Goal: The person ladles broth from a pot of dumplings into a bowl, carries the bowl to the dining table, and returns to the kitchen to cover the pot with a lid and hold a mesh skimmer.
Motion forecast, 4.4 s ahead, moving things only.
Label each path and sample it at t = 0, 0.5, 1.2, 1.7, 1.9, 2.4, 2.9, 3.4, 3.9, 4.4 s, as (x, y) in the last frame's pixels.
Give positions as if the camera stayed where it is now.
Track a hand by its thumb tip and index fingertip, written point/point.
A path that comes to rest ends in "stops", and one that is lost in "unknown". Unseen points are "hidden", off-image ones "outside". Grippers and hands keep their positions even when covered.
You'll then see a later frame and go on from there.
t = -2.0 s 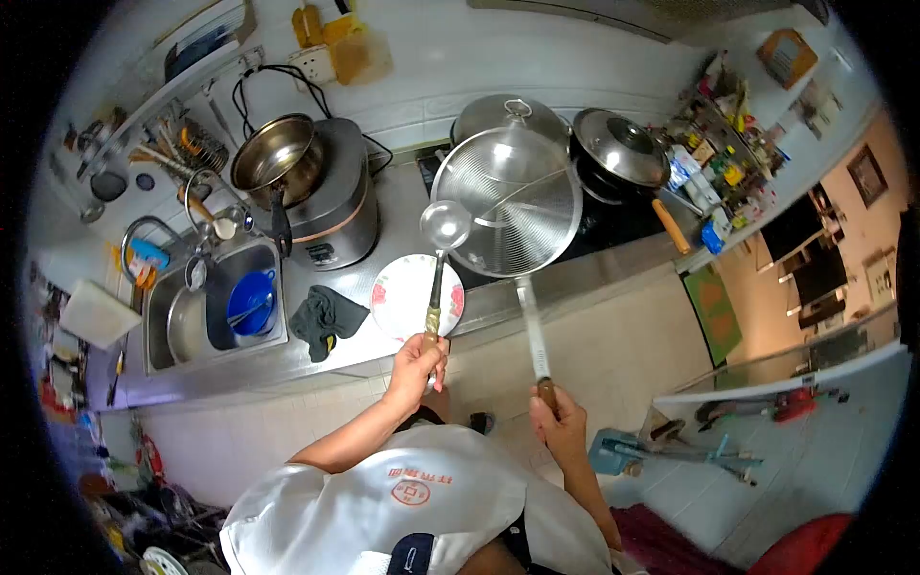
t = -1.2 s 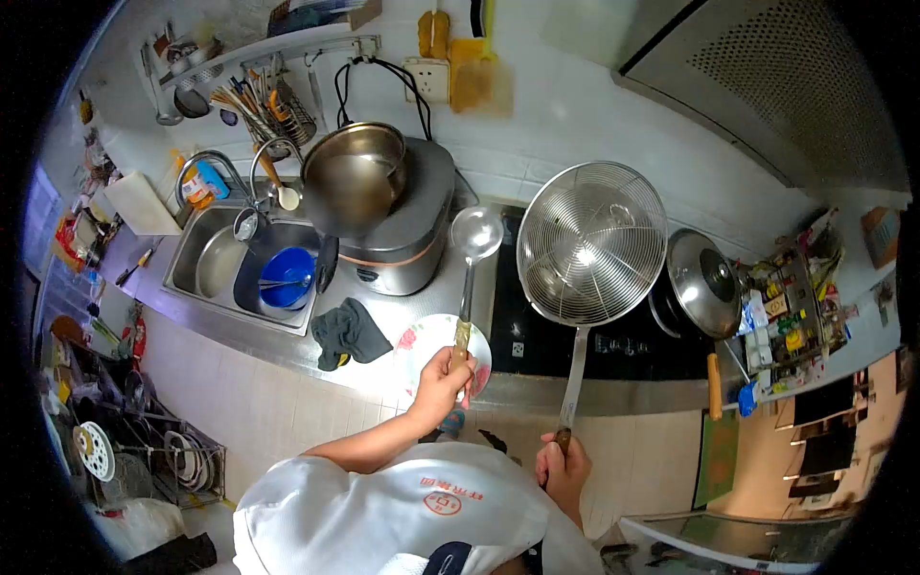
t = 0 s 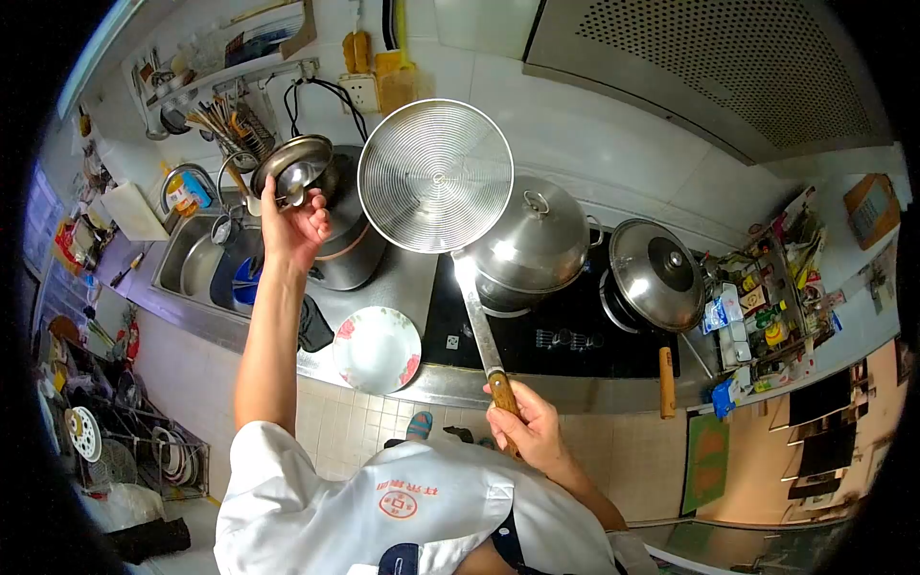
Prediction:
mesh skimmer with wooden handle: (436, 178) (432, 195) (433, 246) (435, 249) (438, 248) (436, 246) (437, 245) (438, 169) (417, 183) (417, 181)
domed steel pot lid: (529, 230) (529, 230) (529, 230) (529, 230) (529, 230) (529, 230) (529, 230) (529, 230) (522, 232) (585, 217)
left hand: (267, 176)/(314, 187) (358, 292)/(378, 295) (499, 427)/(513, 415) (498, 430)/(512, 418) (502, 429)/(515, 418) (502, 426)/(515, 416) (505, 429)/(518, 418) (495, 373)/(505, 367) (470, 378)/(478, 374) (463, 372)/(470, 366)
right hand: (493, 414)/(486, 391) (491, 418)/(485, 397) (468, 435)/(466, 410) (467, 438)/(466, 410) (469, 436)/(467, 409) (471, 436)/(467, 407) (472, 436)/(469, 409) (581, 274)/(580, 266) (541, 192)/(541, 197) (612, 172)/(614, 175)

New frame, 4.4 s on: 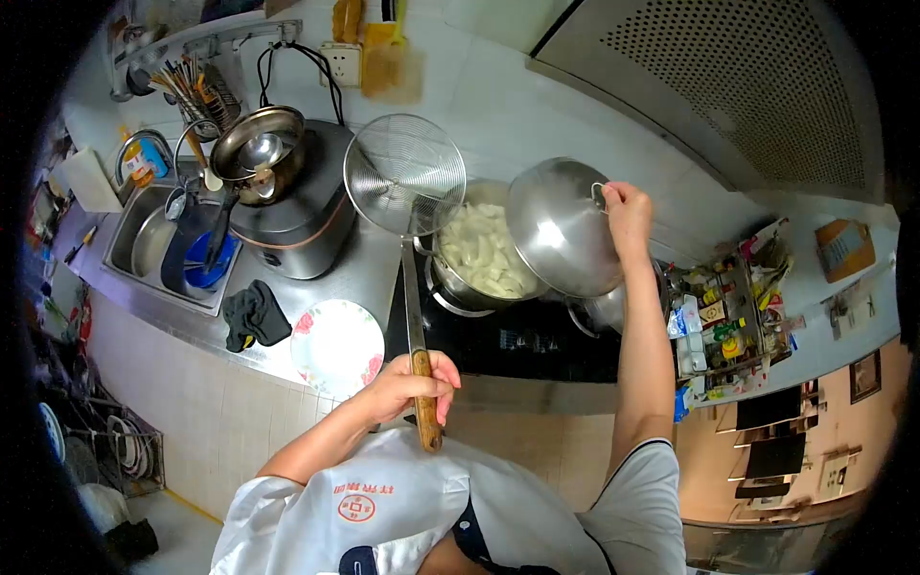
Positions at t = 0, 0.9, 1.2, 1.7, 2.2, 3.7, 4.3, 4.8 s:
mesh skimmer with wooden handle: (405, 177) (379, 183) (384, 164) (549, 151) (644, 194) (584, 222) (538, 265) (546, 281)
domed steel pot lid: (569, 227) (498, 233) (501, 235) (501, 235) (511, 235) (389, 213) (406, 226) (406, 230)
left hand: (445, 391)/(453, 385) (432, 391)/(440, 388) (450, 373)/(455, 369) (605, 351)/(604, 346) (535, 214)/(540, 204) (387, 151)/(379, 142) (405, 173)/(398, 161) (408, 179)/(401, 170)
right hand: (607, 187)/(607, 189) (522, 196)/(523, 195) (521, 233)/(524, 225) (576, 415)/(599, 365) (681, 391)/(682, 376) (629, 341)/(634, 332) (629, 312)/(623, 306) (656, 332)/(639, 327)

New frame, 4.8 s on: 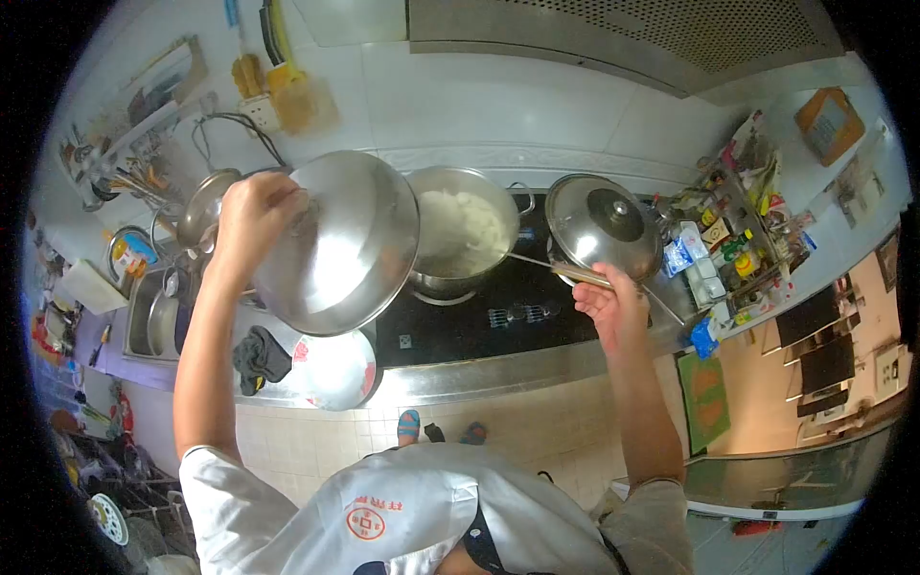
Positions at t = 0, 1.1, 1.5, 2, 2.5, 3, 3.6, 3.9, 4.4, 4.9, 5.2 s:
mesh skimmer with wooden handle: (474, 247) (593, 154) (570, 165) (559, 185) (372, 273) (326, 332) (312, 424) (329, 412) (326, 409) (331, 404) (333, 402)
domed steel pot lid: (333, 241) (454, 211) stops
left hand: (296, 199)/(292, 193) (449, 166)/(449, 165) (455, 167)/(455, 167) (446, 171)/(438, 170) (502, 438)/(512, 403) (472, 470)/(489, 432) (458, 466)/(490, 455) (468, 458)/(492, 448) (467, 449)/(495, 446) (463, 446)/(474, 453) (462, 444)/(474, 450)
right hand: (615, 267)/(596, 267) (649, 391)/(653, 377) (650, 389)/(647, 374) (667, 399)/(665, 381) (571, 406)/(563, 392) (489, 458)/(481, 447) (475, 482)/(468, 476) (474, 474)/(472, 468) (471, 467)/(466, 460) (470, 464)/(465, 454) (471, 462)/(466, 453)

